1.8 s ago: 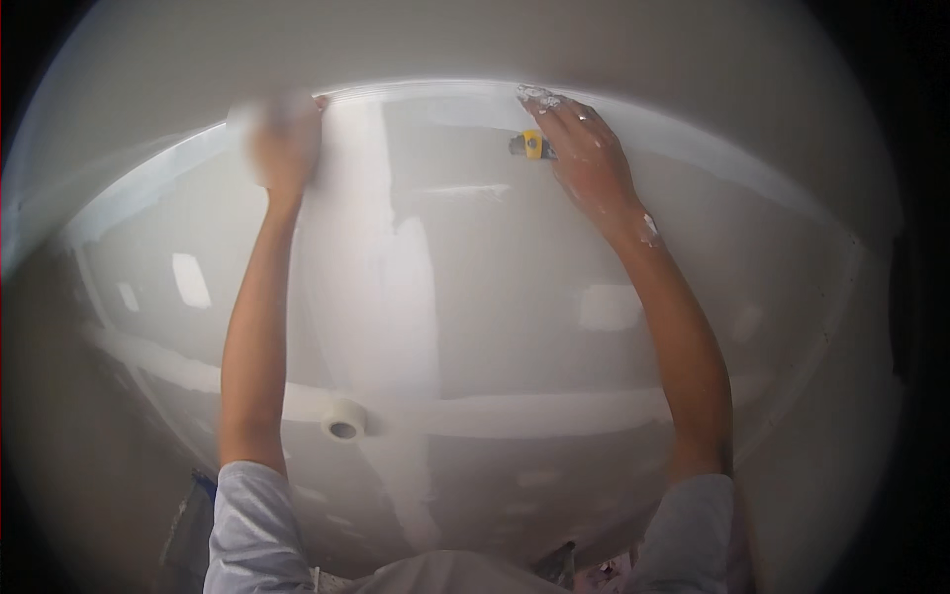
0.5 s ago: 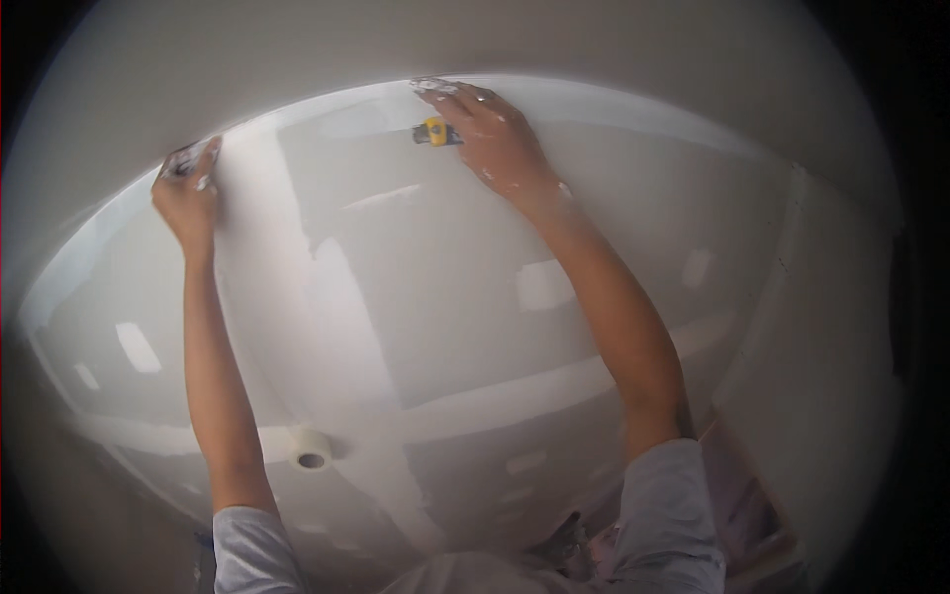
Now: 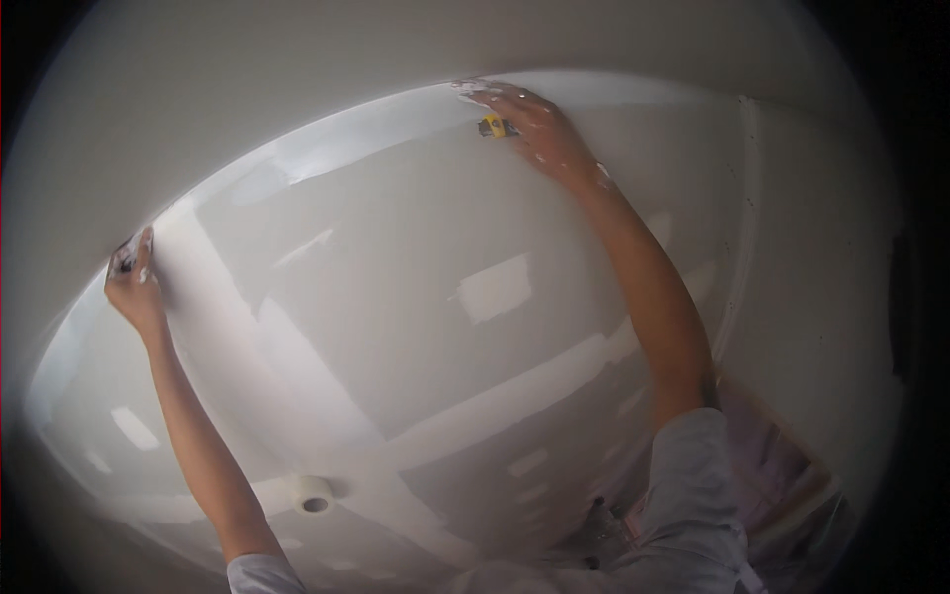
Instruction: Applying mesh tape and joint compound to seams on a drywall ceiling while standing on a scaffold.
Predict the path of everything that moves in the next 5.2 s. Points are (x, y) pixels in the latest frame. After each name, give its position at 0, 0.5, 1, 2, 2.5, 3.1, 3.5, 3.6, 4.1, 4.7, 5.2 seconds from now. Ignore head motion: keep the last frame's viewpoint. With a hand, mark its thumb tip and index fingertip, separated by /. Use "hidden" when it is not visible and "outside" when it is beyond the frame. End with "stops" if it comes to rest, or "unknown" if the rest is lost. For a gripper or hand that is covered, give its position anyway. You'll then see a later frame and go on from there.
yellow and grey utility knife: (508, 129) (506, 111) (534, 94) (626, 93) (665, 90) (664, 81) (670, 84) (682, 87) (686, 89) (715, 114) (684, 86)
roll of white mesh tape: (312, 496) (266, 476) (247, 480) hidden hidden hidden hidden hidden hidden hidden hidden
left hand: (145, 227)/(144, 242) (111, 245)/(111, 245) (83, 269)/(83, 261) (72, 283)/(70, 278) (78, 273)/(76, 270) (82, 267)/(80, 266) (89, 259)/(88, 260) (86, 263)/(85, 264) (78, 271)/(78, 273) (76, 285)/(76, 288) (79, 269)/(78, 276)
right hand: (519, 122)/(478, 87) (513, 117)/(485, 79) (531, 92)/(519, 65) (623, 93)/(623, 68) (662, 87)/(667, 77) (662, 76)/(684, 78) (670, 80)/(690, 77) (662, 78)/(681, 74) (670, 83)/(688, 80) (702, 108)/(707, 110) (679, 79)/(696, 83)

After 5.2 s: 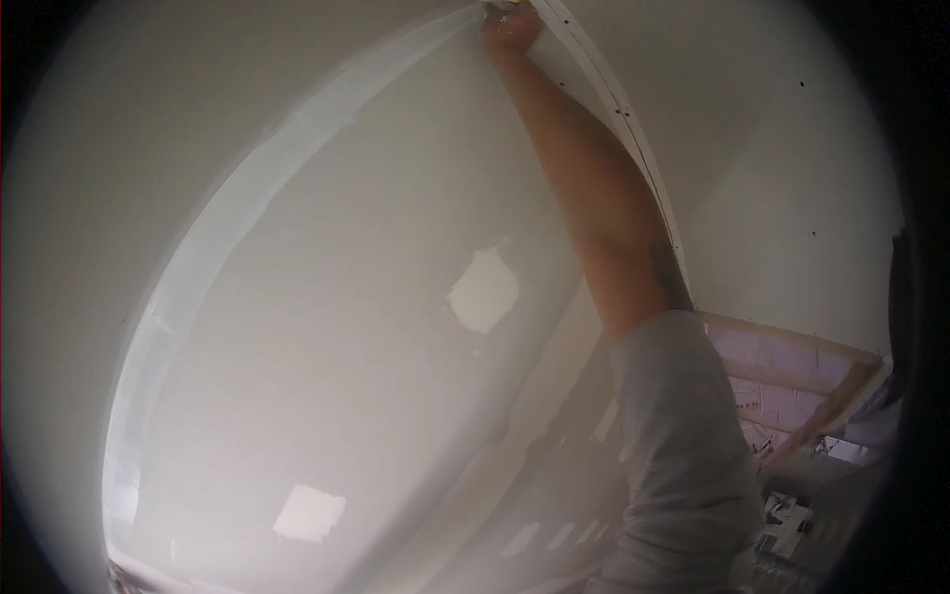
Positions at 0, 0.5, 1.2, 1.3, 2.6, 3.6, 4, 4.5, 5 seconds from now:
yellow and grey utility knife: (505, 9) (496, 9) hidden hidden (414, 107) (363, 154) (338, 172) (330, 197) (411, 122)
left hand: (108, 571)/(112, 571) (105, 561)/(110, 563) (106, 567)/(113, 571) (106, 567)/(113, 571) (109, 560)/(116, 563) (113, 545)/(108, 535) (113, 540)/(107, 533) (114, 542)/(108, 532) (114, 552)/(111, 549)
right hand: (493, 5)/outside (488, 7)/(509, 3) (481, 8)/(508, 1) (480, 8)/(507, 2) (414, 102)/(384, 73) (375, 146)/(327, 114) (349, 161)/(296, 133) (338, 186)/(291, 151) (417, 110)/(358, 96)

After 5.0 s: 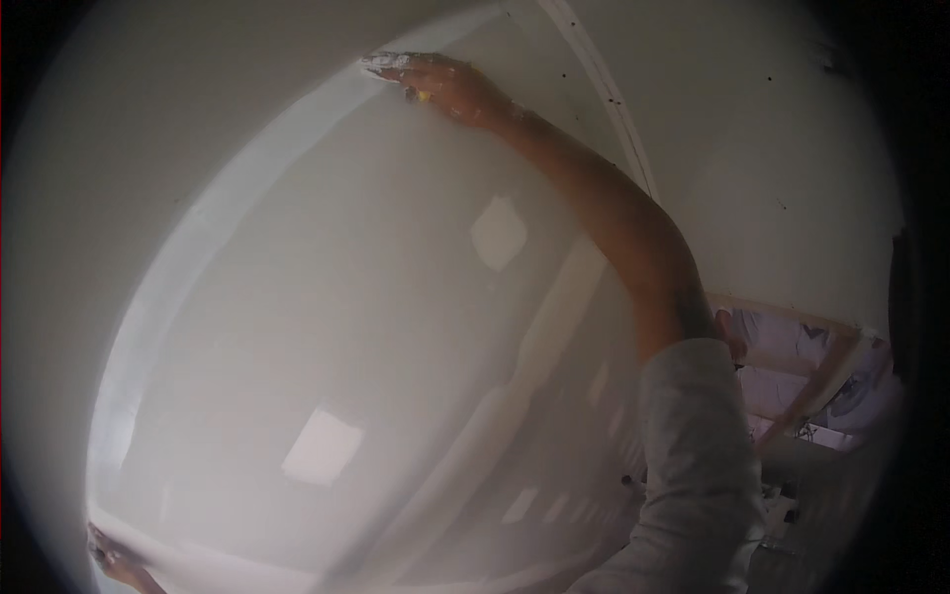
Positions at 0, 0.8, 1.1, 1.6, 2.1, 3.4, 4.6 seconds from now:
yellow and grey utility knife: (427, 98) (476, 49) (481, 45) (485, 31) (495, 26) (296, 188) (359, 123)
left hand: (94, 536)/(92, 533) (97, 559)/(97, 561) (96, 556)/(96, 556) (90, 556)/(96, 558) (106, 551)/(91, 561) (92, 517)/(90, 510) (93, 514)/(90, 507)
right hand: (432, 89)/(384, 70) (476, 49)/(451, 25) (480, 46)/(463, 19) (484, 30)/(475, 12) (491, 28)/(489, 9) (273, 181)/(291, 134) (371, 126)/(346, 88)

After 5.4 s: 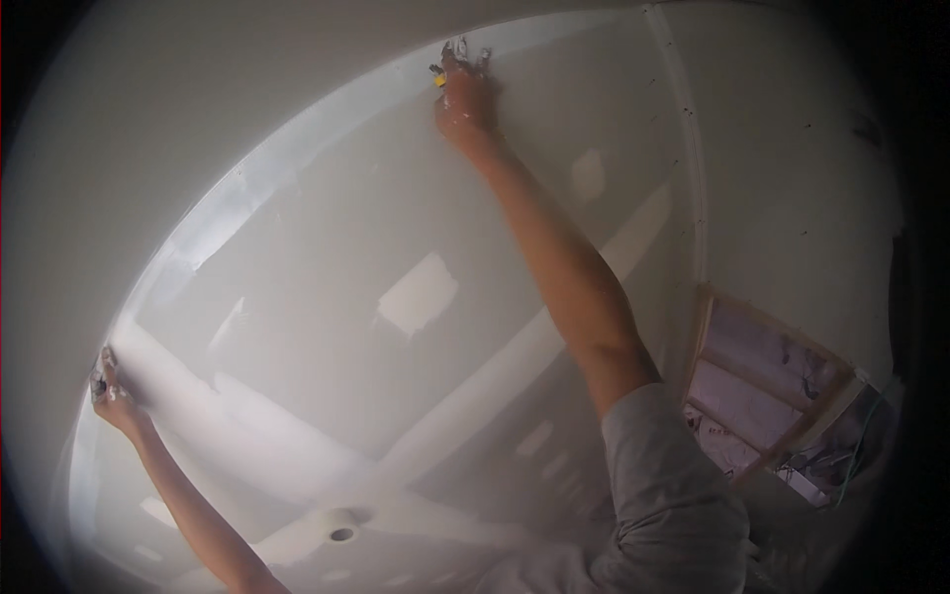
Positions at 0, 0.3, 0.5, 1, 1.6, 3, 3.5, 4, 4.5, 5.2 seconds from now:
yellow and grey utility knife: (444, 82) (406, 102) (392, 117) (344, 150) (319, 181) (289, 212) (247, 243) (204, 277) (206, 295) (211, 263)
roll of white mesh tape: (341, 527) (338, 526) (339, 529) (337, 529) (336, 529) (317, 547) (312, 547) (301, 554) (300, 550) (314, 569)
left hand: (105, 357)/(103, 350) (103, 358)/(102, 352) (103, 355)/(103, 350) (104, 354)/(103, 351) (108, 350)/(108, 349) (105, 340)/(111, 350) (111, 341)/(114, 355) (111, 343)/(109, 355) (116, 335)/(115, 346) (140, 391)/(145, 374)
right hand: (433, 96)/(440, 58) (404, 110)/(405, 70) (388, 121)/(390, 81) (348, 150)/(340, 101) (315, 179)/(295, 132) (278, 198)/(227, 199) (232, 232)/(189, 238) (189, 273)/(157, 277) (189, 286)/(156, 288) (190, 260)/(153, 264)

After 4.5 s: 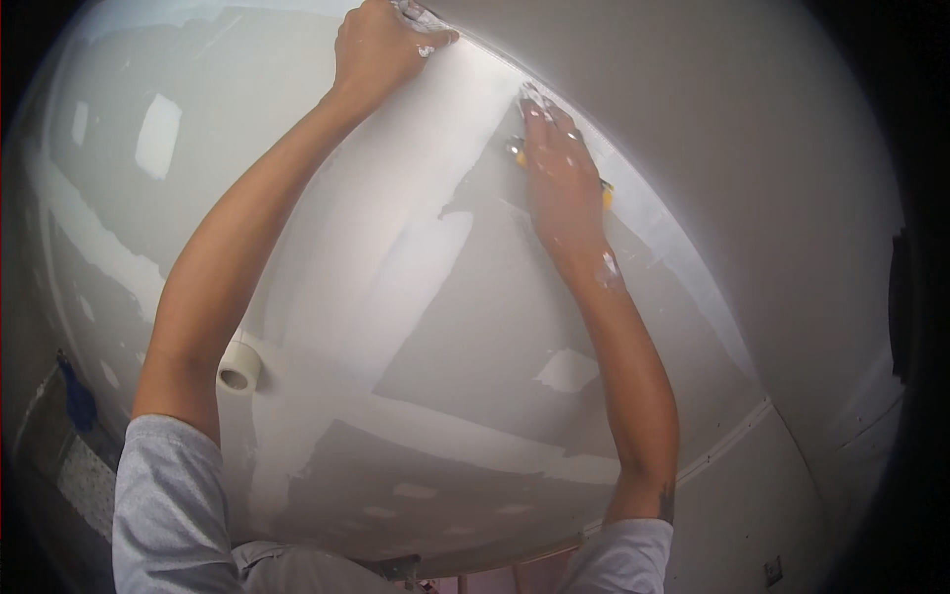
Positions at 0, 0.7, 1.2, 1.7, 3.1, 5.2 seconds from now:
yellow and grey utility knife: (546, 168) (575, 168) hidden hidden (584, 192) hidden
roll of white mesh tape: (237, 368) (241, 407) (254, 434) (237, 383) (128, 87) hidden
left hand: (449, 34)/(422, 29) (428, 89)/(420, 86) (348, 304)/(359, 297) (265, 310)/(269, 314) outside/(181, 1) unknown
right hand: (545, 142)/(541, 102) (567, 138)/(558, 93) unknown

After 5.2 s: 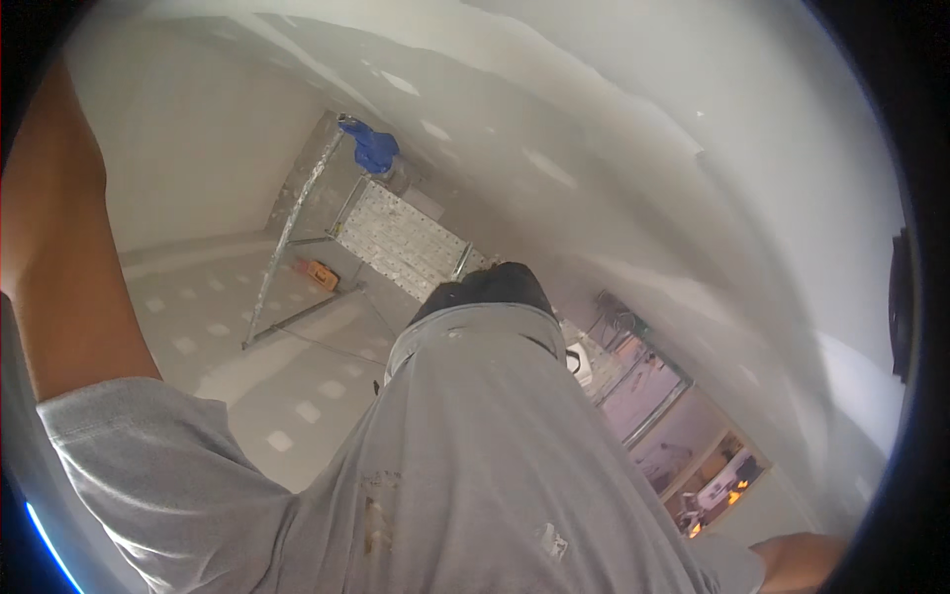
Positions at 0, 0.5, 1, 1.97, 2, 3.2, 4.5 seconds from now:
yellow and grey utility knife: hidden hidden (875, 331) (564, 230) (567, 230) hidden hidden

